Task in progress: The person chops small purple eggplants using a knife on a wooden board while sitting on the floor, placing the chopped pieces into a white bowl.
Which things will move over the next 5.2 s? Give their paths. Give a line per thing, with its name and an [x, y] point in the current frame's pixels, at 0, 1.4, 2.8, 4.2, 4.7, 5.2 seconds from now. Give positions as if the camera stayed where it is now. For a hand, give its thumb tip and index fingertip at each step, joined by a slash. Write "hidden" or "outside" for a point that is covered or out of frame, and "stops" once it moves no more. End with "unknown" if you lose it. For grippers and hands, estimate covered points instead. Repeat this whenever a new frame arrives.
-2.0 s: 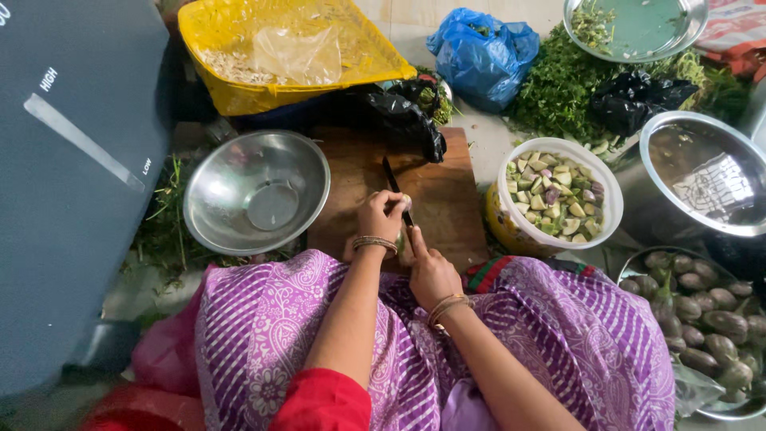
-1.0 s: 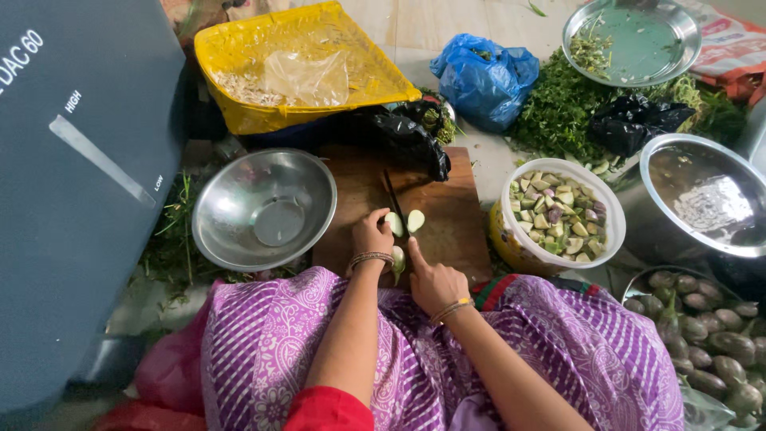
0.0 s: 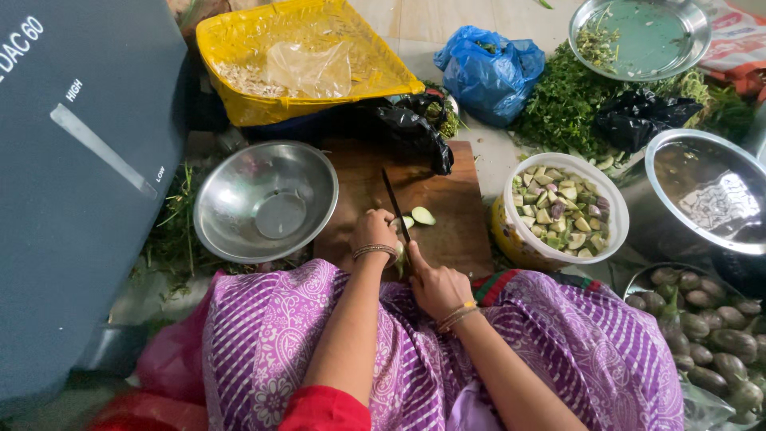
black-bladed knife with wooden handle: [402, 226] [429, 230] [501, 234] [578, 244] [568, 257] [442, 250]
small purple eggplant: [405, 221] [429, 224] hidden hidden hidden hidden
small pale eggplant with green stem: [399, 254] [399, 254] [452, 207] [433, 235] [440, 227] [427, 225]
left hand: [394, 226]/[391, 219] [417, 226]/[418, 213] [442, 206]/[434, 203] [426, 244]/[419, 224] [423, 236]/[420, 215] [419, 233]/[419, 217]
right hand: [415, 278]/[415, 238] [432, 280]/[438, 243] [490, 266]/[506, 233] [582, 250]/[567, 249] [554, 278]/[557, 254] [437, 296]/[455, 257]

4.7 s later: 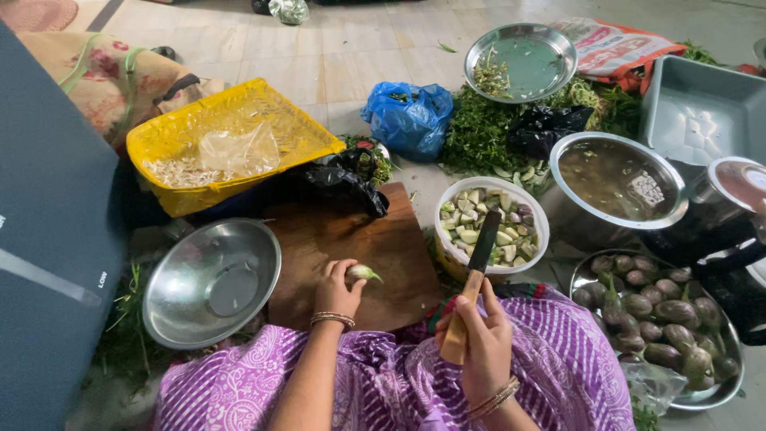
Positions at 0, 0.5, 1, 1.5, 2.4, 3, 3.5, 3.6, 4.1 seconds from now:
black-bladed knife with wooden handle: [475, 275] [376, 292] [360, 268] [358, 269] [363, 285] [357, 276] stops
small pale eggplant with green stem: [359, 273] [349, 273] [348, 272] [348, 281] [346, 269] [340, 272] stops
left hand: [360, 281]/[353, 261] [356, 278]/[353, 264] [357, 276]/[349, 267] [355, 287]/[352, 276] [355, 273]/[345, 258] [350, 273]/[345, 264] stops
right hand: [464, 299]/[470, 274] [379, 339]/[391, 295] [372, 321]/[372, 278] [365, 319]/[367, 277] [374, 338]/[382, 292] [369, 332]/[369, 285] [372, 332]/[370, 285] [371, 329]/[369, 283] [372, 321]/[367, 277]

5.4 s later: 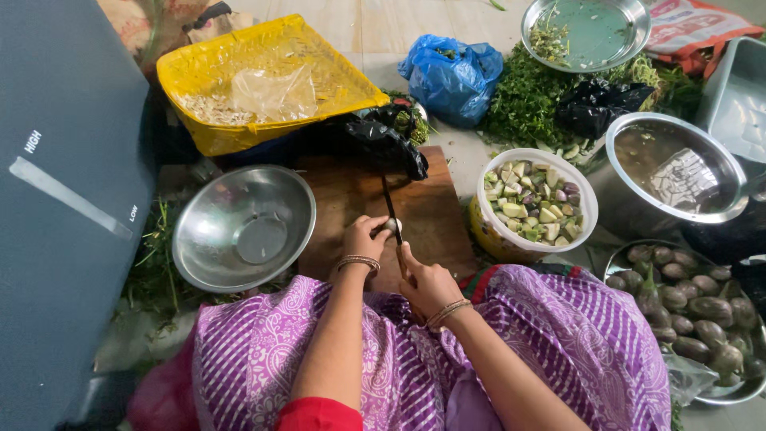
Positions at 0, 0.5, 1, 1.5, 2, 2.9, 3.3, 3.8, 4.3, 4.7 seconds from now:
left hand: [389, 231]/[387, 217] [394, 229]/[386, 221] [395, 228]/[386, 221] [376, 224]/[375, 214] [382, 225]/[373, 216] [380, 231]/[374, 224] [380, 237]/[376, 227] [384, 234]/[378, 217] [377, 233]/[365, 225] [380, 236]/[380, 229]
right hand: [403, 284]/[405, 242] [400, 291]/[403, 250] [398, 277]/[401, 239] [408, 296]/[412, 255] [405, 296]/[411, 250] [404, 301]/[403, 257] [394, 286]/[394, 245] [402, 303]/[400, 258] [404, 287]/[404, 246] [412, 293]/[417, 250]

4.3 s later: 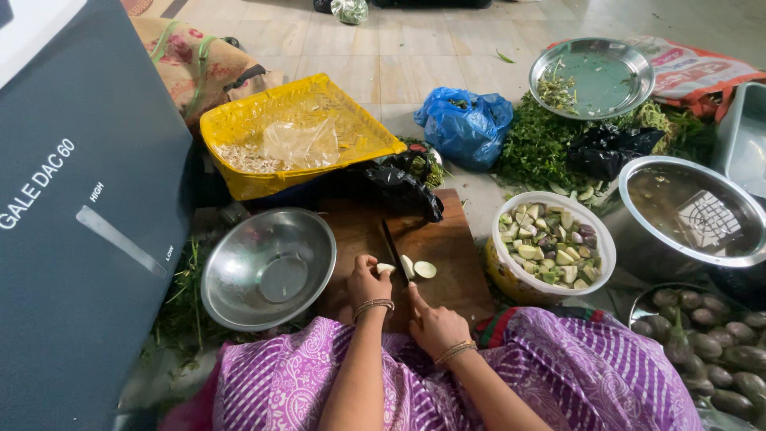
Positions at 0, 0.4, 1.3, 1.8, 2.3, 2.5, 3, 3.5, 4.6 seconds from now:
black-bladed knife with wooden handle: [402, 274] [413, 280] [406, 274] [433, 277] [418, 281] [412, 277] [421, 275] [463, 271] [436, 282]
small pale eggplant with green stem: [390, 269] [399, 269] [400, 262] [411, 275] [408, 269] [407, 269] [403, 266] [401, 265] [415, 265]
left hand: [387, 270]/[375, 262] [390, 274]/[390, 267] [386, 271]/[388, 255] [423, 284]/[411, 257] [402, 276]/[403, 265] [403, 276]/[403, 268] [404, 272]/[400, 251] [445, 279]/[447, 267] [423, 274]/[421, 252]
right hand: [414, 325]/[414, 284] [422, 332]/[427, 288] [425, 323]/[420, 285] [438, 329]/[446, 287] [433, 333]/[429, 295] [422, 324]/[419, 283] [434, 321]/[433, 279] [466, 315]/[478, 276] [443, 328]/[448, 288]

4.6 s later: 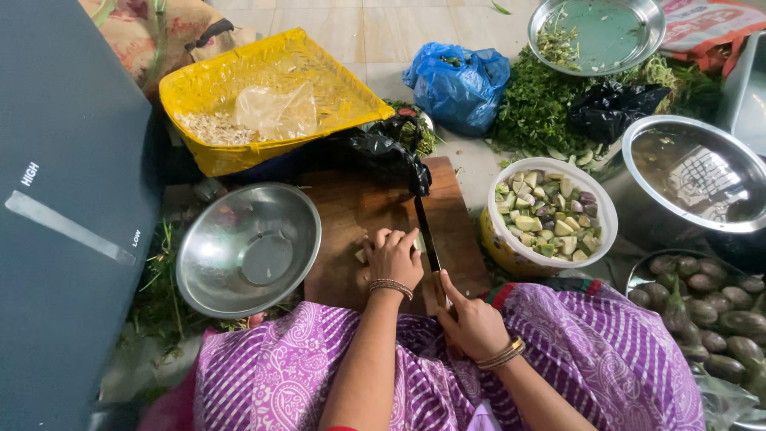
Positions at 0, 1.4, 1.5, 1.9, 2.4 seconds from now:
black-bladed knife with wooden handle: [433, 262] [433, 253] [437, 260] [419, 265] [418, 252]
left hand: [419, 253]/[416, 230] [415, 256]/[408, 245] stops
right hand: [440, 310]/[446, 269] [440, 312]/[445, 271] [440, 307]/[448, 268] [434, 312]/[432, 273] [431, 308]/[429, 265]

